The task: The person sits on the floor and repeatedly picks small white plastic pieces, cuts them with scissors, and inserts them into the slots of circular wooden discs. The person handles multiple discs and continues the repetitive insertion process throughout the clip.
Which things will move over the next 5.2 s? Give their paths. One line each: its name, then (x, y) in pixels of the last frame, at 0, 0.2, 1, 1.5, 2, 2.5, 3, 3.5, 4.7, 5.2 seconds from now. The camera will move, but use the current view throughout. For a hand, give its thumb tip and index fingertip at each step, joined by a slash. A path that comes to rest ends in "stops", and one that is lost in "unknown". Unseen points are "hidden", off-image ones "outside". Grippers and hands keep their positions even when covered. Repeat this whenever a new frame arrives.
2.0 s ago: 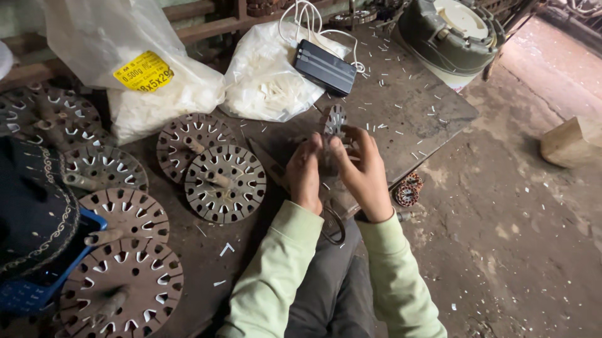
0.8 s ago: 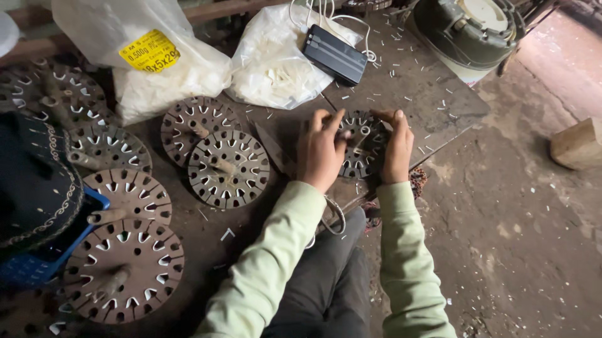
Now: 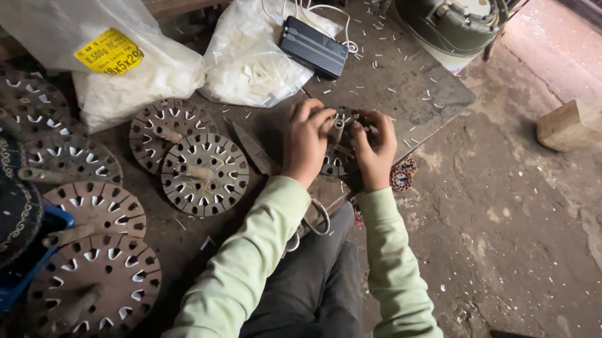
left hand: (329, 120)/(332, 108) (336, 117)/(342, 106) (320, 114)/(319, 106) (329, 117)/(326, 113) (322, 123)/(318, 116) (304, 98)/(299, 93) (335, 120)/(341, 107) (343, 112)/(343, 107) (351, 124)/(362, 111) (342, 116)/(347, 109)
right hand: (357, 125)/(361, 113) (357, 126)/(363, 115) (357, 122)/(357, 110) (357, 123)/(359, 111) (366, 121)/(359, 110) (367, 120)/(363, 109) (371, 119)/(361, 106) (368, 120)/(361, 105) (370, 106)/(357, 102) (356, 116)/(348, 101)

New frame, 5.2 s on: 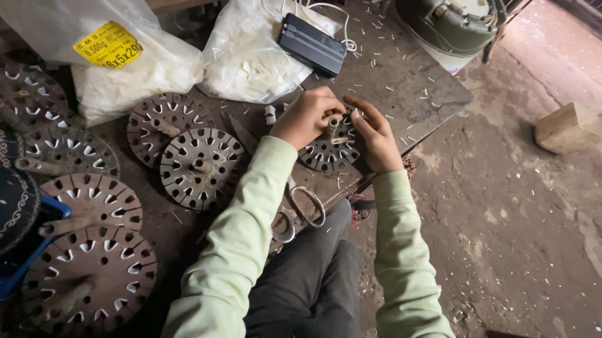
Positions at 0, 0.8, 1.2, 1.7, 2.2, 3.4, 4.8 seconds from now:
dark gray slotted disc with shaft: (330, 143) (328, 143) (321, 143) (320, 144) (319, 144) (323, 146) (300, 129)
left hand: (340, 114)/(345, 107) (349, 129)/(355, 113) (339, 115)/(340, 104) (335, 118)/(337, 109) (337, 111)/(338, 105) (345, 128)/(344, 117) (361, 118)/(354, 120)
right hand: (354, 114)/(347, 99) (361, 113)/(354, 100) (353, 118)/(348, 97) (353, 121)/(349, 100) (350, 125)/(351, 102) stops

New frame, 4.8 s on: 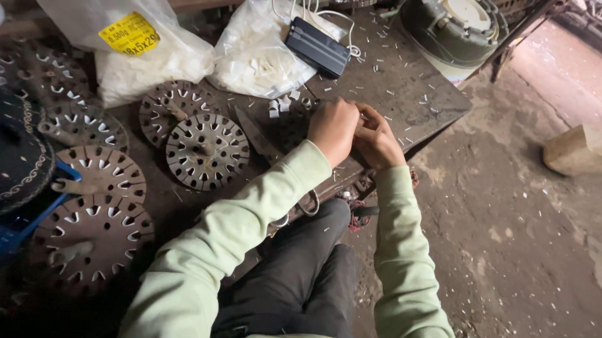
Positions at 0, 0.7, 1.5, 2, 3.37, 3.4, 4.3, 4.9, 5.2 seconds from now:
dark gray slotted disc with shaft: (303, 127) (311, 130) (311, 122) (311, 124) (321, 127) (322, 126) (314, 128) stops
left hand: (361, 118)/(355, 120) (287, 79)/(287, 78) (338, 135)/(335, 136) (340, 138)/(336, 136) (330, 132)/(328, 118) (335, 136)/(333, 120) (279, 99)/(278, 89) (274, 168)/(272, 166) (268, 124)/(270, 118)

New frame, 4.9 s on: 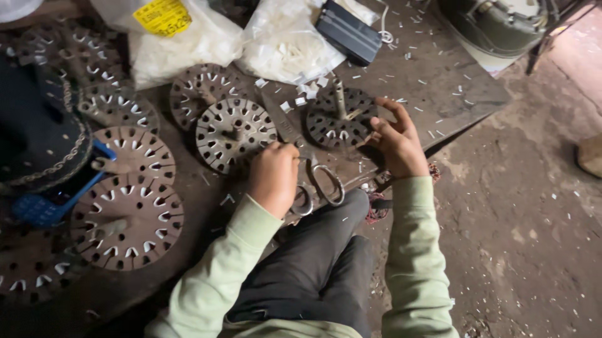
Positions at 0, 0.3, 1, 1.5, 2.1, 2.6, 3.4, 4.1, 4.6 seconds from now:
dark gray slotted disc with shaft: (341, 119) (340, 118) (347, 115) (346, 116) (338, 120) (343, 120) (349, 121) (248, 230) (215, 203)
left hand: (298, 157)/(296, 155) (295, 112)/(297, 106) (343, 134)/(346, 129) (343, 135)/(345, 128) (303, 97)/(305, 82) (337, 138)/(329, 136) (351, 103)/(347, 98) (216, 214)/(226, 198) (313, 334)/(321, 320)
right hand: (375, 121)/(378, 99) (373, 121)/(375, 101) (373, 121)/(375, 100) (374, 123)/(375, 104) (370, 124)/(371, 100) (374, 126)/(373, 100) (375, 124)/(376, 100) (267, 223)/(271, 193) (227, 173)/(239, 154)

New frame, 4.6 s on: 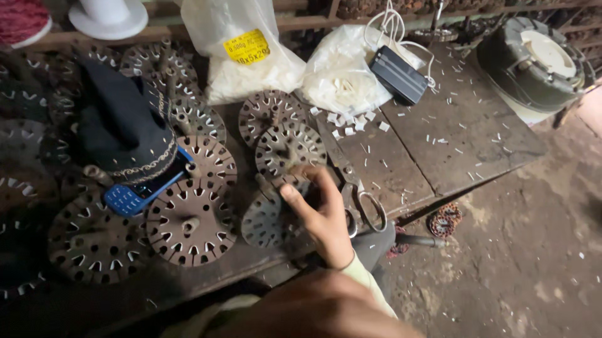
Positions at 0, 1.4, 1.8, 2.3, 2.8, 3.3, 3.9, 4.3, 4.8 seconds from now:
large metal scissors: (348, 176) (348, 176) (348, 176) (347, 181) (362, 228) (330, 287) (322, 282) stops
small white plastic piece: hidden hidden (324, 259) (319, 263) (315, 266) (323, 249) (316, 249) (324, 242) (320, 239)
left hand: outside (319, 230)/(339, 229) (325, 265)/(329, 257) (320, 265)/(328, 262) (317, 268)/(321, 264) (316, 257)/(319, 248) (312, 248)/(318, 239) (319, 244)/(325, 233) (315, 243)/(319, 232)
right hand: (283, 190)/(293, 174) (386, 232)/(377, 223) (353, 228)/(363, 205) (343, 230)/(362, 210) (361, 285)/(361, 271) outside/(315, 307) (309, 325)/(305, 299) (308, 327)/(303, 305) (298, 325)/(304, 301)

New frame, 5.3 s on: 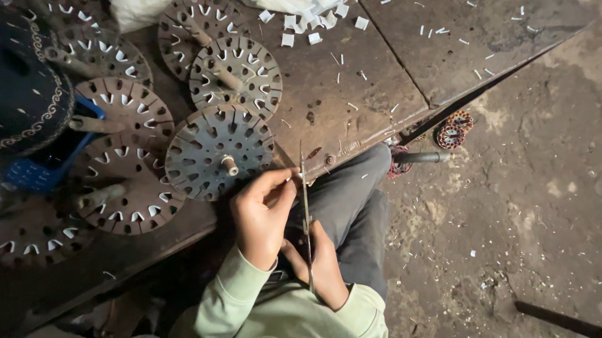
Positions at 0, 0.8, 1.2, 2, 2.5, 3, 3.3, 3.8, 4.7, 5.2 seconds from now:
dark gray slotted disc with shaft: (220, 153) (220, 153) (220, 153) (220, 153) (220, 153) (220, 153) (220, 153) (204, 153) (228, 153) (228, 153)
large metal scissors: (307, 216) (305, 210) (340, 191) (411, 55) stops
small white plastic piece: (293, 176) (289, 179) (300, 191) (285, 212) (272, 214) (265, 208) (235, 182) (227, 167) (211, 142) hidden
left hand: (292, 183)/(292, 171) (292, 184)/(291, 174) (300, 197)/(299, 188) (277, 211)/(281, 208) (265, 213)/(270, 207) (254, 214)/(260, 203) (220, 193)/(214, 178) (209, 177)/(186, 130) (210, 165)/(171, 141) (283, 196)/(294, 180)
right hand: (283, 243)/(293, 225) (291, 235)/(299, 233) (317, 220)/(335, 230) (364, 139)/(382, 104) (271, 227)/(276, 209) (267, 214)/(269, 205) (240, 193)/(238, 180) (223, 161)/(221, 144) (330, 48)/(332, 35) (351, 177)/(345, 167)

